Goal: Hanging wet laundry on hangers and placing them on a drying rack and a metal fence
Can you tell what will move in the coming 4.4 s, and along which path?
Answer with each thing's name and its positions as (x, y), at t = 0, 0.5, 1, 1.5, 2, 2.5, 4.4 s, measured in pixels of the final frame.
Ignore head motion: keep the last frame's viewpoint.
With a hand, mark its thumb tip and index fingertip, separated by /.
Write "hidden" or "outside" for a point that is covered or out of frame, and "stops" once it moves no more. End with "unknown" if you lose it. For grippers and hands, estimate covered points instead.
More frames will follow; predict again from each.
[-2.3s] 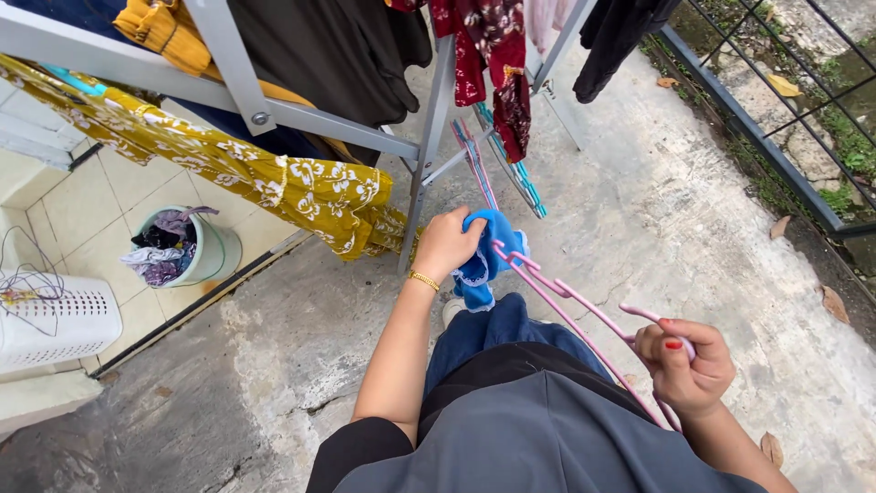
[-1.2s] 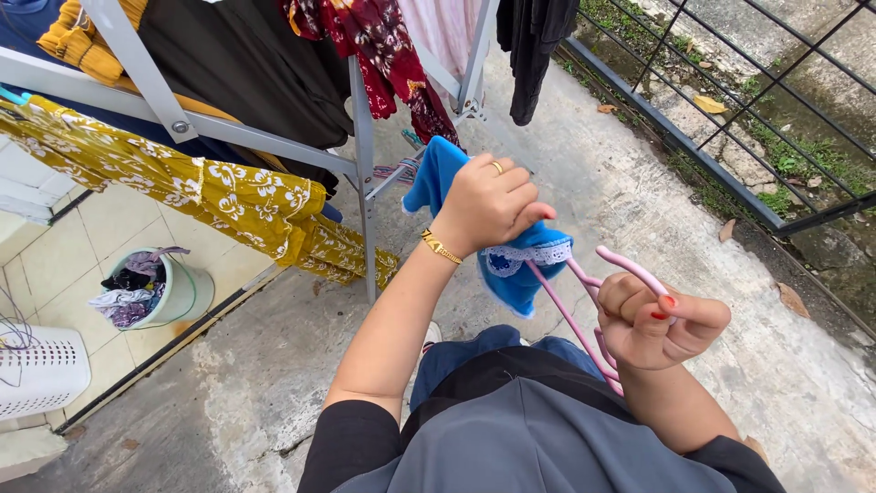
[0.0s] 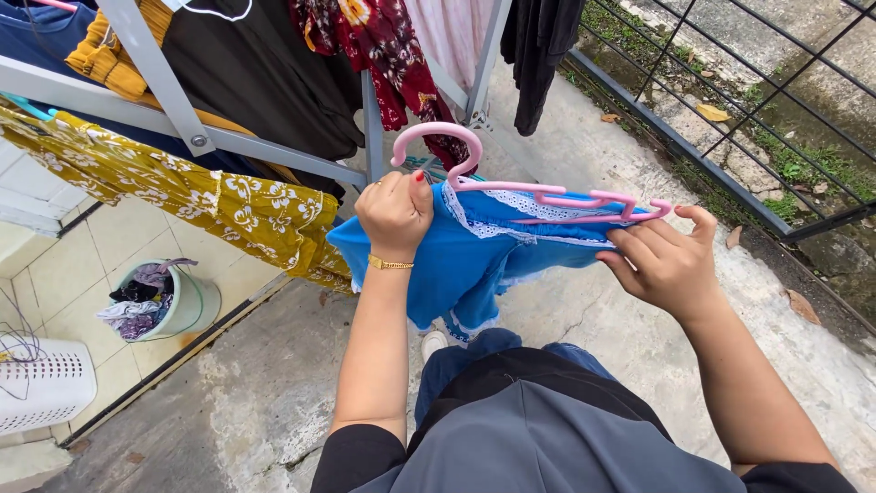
blue lace-trimmed top: (472, 257) (535, 267) (541, 277) (581, 261) (660, 213) (661, 143) outside
pink plastic hanger: (479, 194) (513, 193) (587, 220) (627, 191) (709, 87) (669, 105) hidden
left hand: (420, 178)/(415, 197) (461, 167)/(449, 203) (541, 178)/(520, 206) (584, 109)/(556, 146) (584, 71)/(568, 58) (565, 95)/(553, 84) (561, 82)/(545, 85)
right hand: (598, 248)/(615, 239) (718, 283)/(757, 268) (594, 350)/(595, 342) (732, 284)/(743, 291) (816, 174)/(824, 176) (722, 171)/(719, 180) outside

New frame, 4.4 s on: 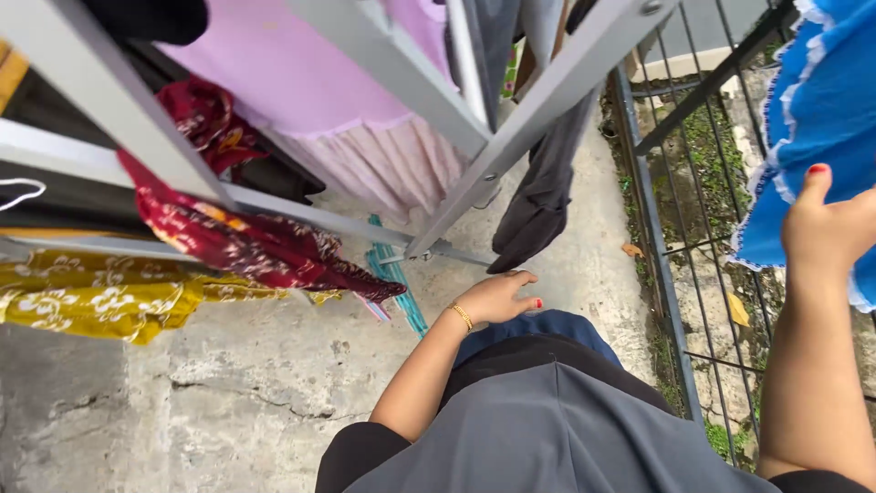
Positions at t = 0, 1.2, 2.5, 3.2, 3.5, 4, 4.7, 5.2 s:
blue lace-trimmed top: (821, 137) (737, 215) (737, 215) hidden hidden hidden hidden hidden
dark red patterned shirt: (239, 226) hidden (411, 469) (289, 425) (264, 417) (99, 440) (145, 462) outside
right hand: (827, 166)/(850, 179) (527, 323)/(527, 318) outside/(439, 475) (418, 457)/(430, 456) (444, 419)/(448, 428) outside/(135, 477) outside outside

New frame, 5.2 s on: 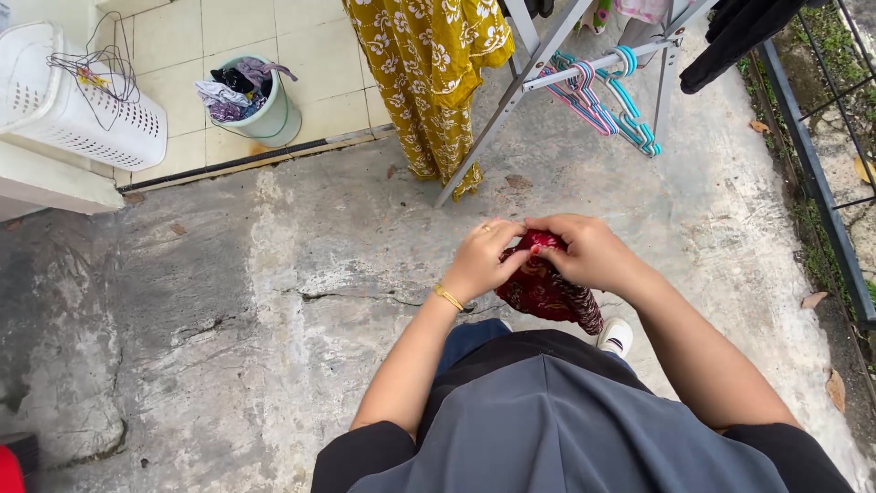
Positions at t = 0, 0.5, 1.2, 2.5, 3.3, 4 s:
dark red patterned shirt: (547, 285) (523, 285) (456, 232) (111, 216) outside outside
left hand: (530, 254)/(525, 229) (523, 266)/(517, 251) (381, 250)/(379, 241) (82, 245)/(76, 239) outside outside
right hand: (537, 249)/(532, 224) (536, 246)/(535, 247) (485, 183)/(488, 178) (122, 174)/(123, 173) (80, 111)/(86, 114) (148, 128)/(160, 127)

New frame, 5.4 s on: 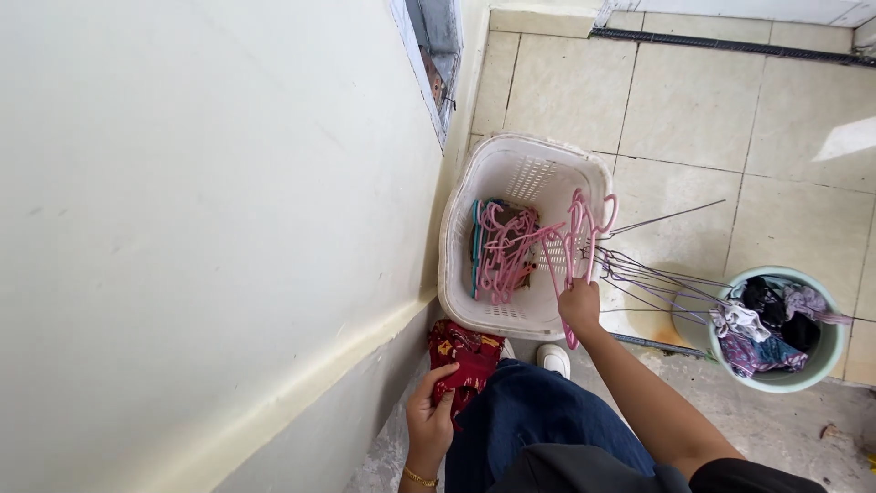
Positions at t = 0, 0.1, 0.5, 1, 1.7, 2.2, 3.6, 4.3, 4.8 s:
dark red patterned shirt: (465, 359) (466, 370) (489, 424) outside outside outside outside outside outside
pink plastic hanger: (563, 271) (572, 273) (591, 300) outside outside outside outside outside outside
pink plastic hanger: (586, 246) (599, 247) (664, 297) outside outside outside outside outside outside
left hand: (452, 386)/(457, 368) (454, 393)/(459, 374) (497, 441)/(487, 404) (516, 453)/(499, 442) outside outside outside outside outside
right hand: (576, 295)/(568, 287) (585, 303)/(576, 294) (632, 382)/(620, 365) outside outside outside outside outside outside

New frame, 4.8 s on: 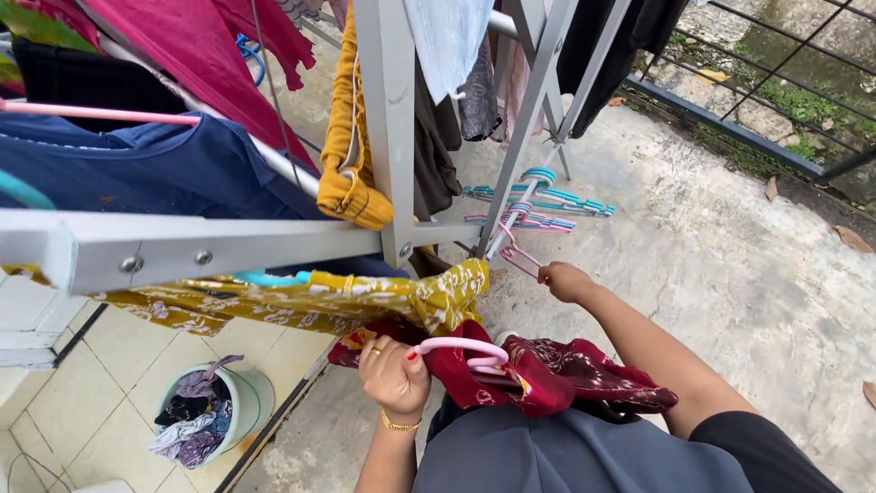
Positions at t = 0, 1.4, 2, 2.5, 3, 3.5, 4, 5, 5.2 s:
dark red patterned shirt: (520, 373) outside outside outside outside outside outside outside outside
pink plastic hanger: (490, 367) outside outside outside outside outside stops
left hand: (411, 355)/(415, 365) (775, 14)/(762, 24) outside outside outside outside outside outside outside
right hand: (558, 284)/(540, 283) outside outside outside outside outside outside outside outside

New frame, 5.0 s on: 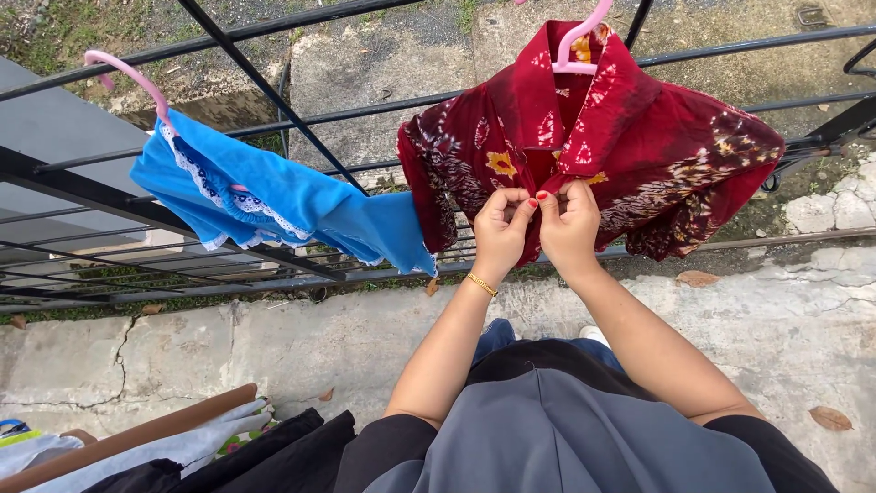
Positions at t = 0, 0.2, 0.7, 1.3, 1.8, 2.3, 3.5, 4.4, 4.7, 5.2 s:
dark red patterned shirt: (575, 153) (578, 153) (574, 157) (573, 159) (578, 160) (601, 143) (598, 152) (585, 148) (592, 145) (603, 145)
left hand: (530, 199)/(527, 197) (531, 203)/(528, 199) (531, 207)/(529, 201) (538, 201)/(532, 198) (524, 203)/(519, 199) (465, 226)/(457, 228) (496, 266)/(502, 262) (482, 245)/(501, 261) (461, 232)/(463, 230) (506, 237)/(503, 228)
right hand: (544, 188)/(550, 198) (546, 189)/(553, 201) (544, 191)/(547, 203) (550, 203)/(544, 204) (554, 200)/(553, 207) (549, 245)/(547, 240) (517, 274)/(510, 243) (529, 265)/(526, 260) (544, 271)/(540, 269) (578, 239)/(583, 233)

